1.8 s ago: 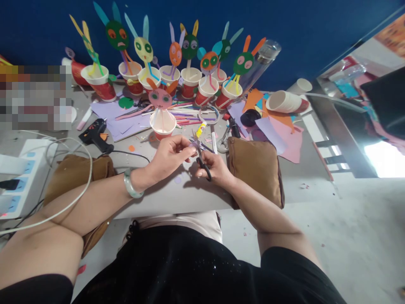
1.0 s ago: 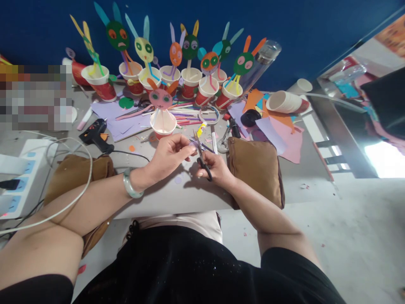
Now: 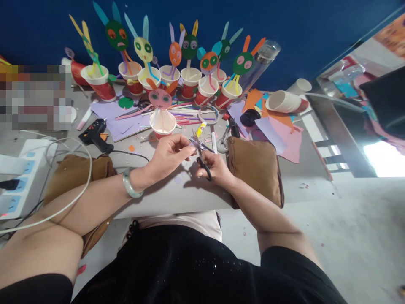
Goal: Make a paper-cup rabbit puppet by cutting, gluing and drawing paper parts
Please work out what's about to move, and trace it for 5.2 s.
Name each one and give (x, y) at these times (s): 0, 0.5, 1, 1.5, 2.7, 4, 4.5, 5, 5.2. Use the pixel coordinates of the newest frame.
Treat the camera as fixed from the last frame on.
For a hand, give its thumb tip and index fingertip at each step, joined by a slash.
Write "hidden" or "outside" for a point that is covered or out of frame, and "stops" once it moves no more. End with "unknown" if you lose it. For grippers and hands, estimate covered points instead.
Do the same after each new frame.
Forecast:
black-handled scissors: (201, 156) (201, 156) (201, 156) (200, 156) (201, 156) (201, 156) (204, 154) (208, 153) (209, 151)
left hand: (197, 148)/(188, 152) (197, 147)/(188, 150) (198, 147)/(189, 150) (196, 147)/(189, 150) (194, 146)/(188, 149) (196, 145)/(188, 148) (194, 142)/(193, 148) (196, 141)/(194, 146) (198, 142)/(191, 147)
right hand: (195, 175)/(203, 165) (195, 174)/(204, 166) (194, 175)/(204, 165) (193, 175)/(203, 165) (194, 175)/(204, 166) (194, 173)/(205, 165) (197, 171)/(202, 162) (201, 168)/(202, 159) (202, 166)/(203, 156)

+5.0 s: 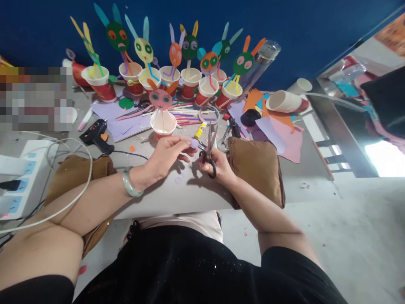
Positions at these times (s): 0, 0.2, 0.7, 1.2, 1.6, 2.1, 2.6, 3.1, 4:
black-handled scissors: (208, 153) (210, 152) (212, 144) (232, 152) (255, 156) (257, 169) (255, 173) stops
small purple paper cutout: (194, 144) (193, 143) (190, 142) (185, 134) (185, 134) (185, 133) (183, 132) (184, 132) (182, 129)
left hand: (196, 141)/(195, 146) (199, 142)/(191, 147) (196, 139)/(185, 142) (187, 134)/(178, 138) (187, 134)/(178, 138) (186, 132)/(178, 136) (187, 128)/(176, 135) (187, 130)/(177, 136) (188, 126)/(175, 134)
right hand: (201, 168)/(203, 159) (203, 167)/(203, 157) (203, 152)/(202, 145) (225, 158)/(241, 149) (258, 161)/(262, 154) (256, 164)/(262, 154) (175, 164)/(168, 152) (188, 179)/(181, 170) (191, 161)/(190, 159)

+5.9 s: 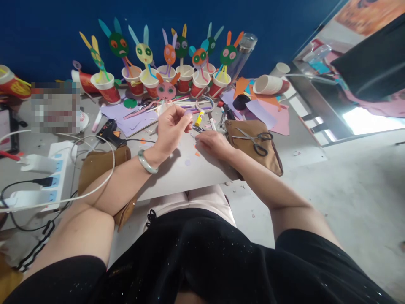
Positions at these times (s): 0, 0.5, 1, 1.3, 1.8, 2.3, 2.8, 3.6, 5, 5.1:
bunch of tiny paper scraps: hidden (194, 147) (194, 152) (189, 157) (201, 147) (201, 147) (194, 148) hidden (200, 149) (201, 151)

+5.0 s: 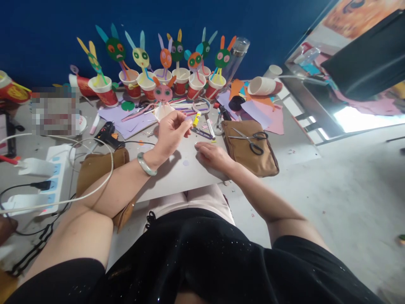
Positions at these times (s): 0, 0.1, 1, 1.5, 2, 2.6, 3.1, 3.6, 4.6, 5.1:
small purple paper cutout: (190, 120) (190, 120) (190, 121) (191, 121) (191, 122) (192, 121) (192, 125) (193, 126) (193, 125) (198, 138)
bunch of tiny paper scraps: (197, 149) (199, 151) (202, 148) (204, 147) (209, 147) (215, 148) (238, 162) (320, 149) hidden hidden
left hand: (193, 118)/(185, 123) (193, 118)/(185, 124) (194, 120)/(186, 125) (194, 120)/(186, 125) (193, 122)/(187, 125) (195, 122)/(187, 126) (193, 124)/(189, 126) (194, 126)/(189, 128) (195, 125)/(189, 128) (203, 138)/(198, 139)
right hand: (202, 153)/(195, 152) (204, 155)/(197, 154) (198, 149)/(192, 145) (207, 150)/(204, 149) (208, 152)/(204, 151) (218, 144)/(221, 148) (241, 161)/(244, 162) (319, 153)/(315, 148) (302, 177)/(301, 178) (283, 179)/(288, 185)

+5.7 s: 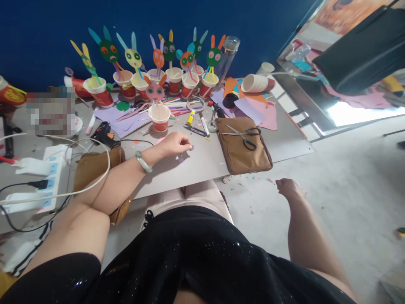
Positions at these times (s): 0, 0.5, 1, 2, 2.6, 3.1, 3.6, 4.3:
small purple paper cutout: (192, 148) (189, 152) (187, 156) hidden hidden hidden hidden hidden
left hand: (192, 148)/(189, 150) (189, 154)/(190, 157) (187, 145)/(191, 143) (184, 149)/(183, 152) (184, 162)/(184, 159) (187, 160)/(187, 158) (188, 162)/(192, 159) (188, 163)/(192, 161)
right hand: (277, 181)/(280, 185) (245, 162)/(248, 164) (187, 185)/(182, 167) (186, 179)/(184, 155) (190, 168)/(190, 152) (190, 167)/(191, 155) (204, 152)/(199, 147) (204, 123)/(207, 122)

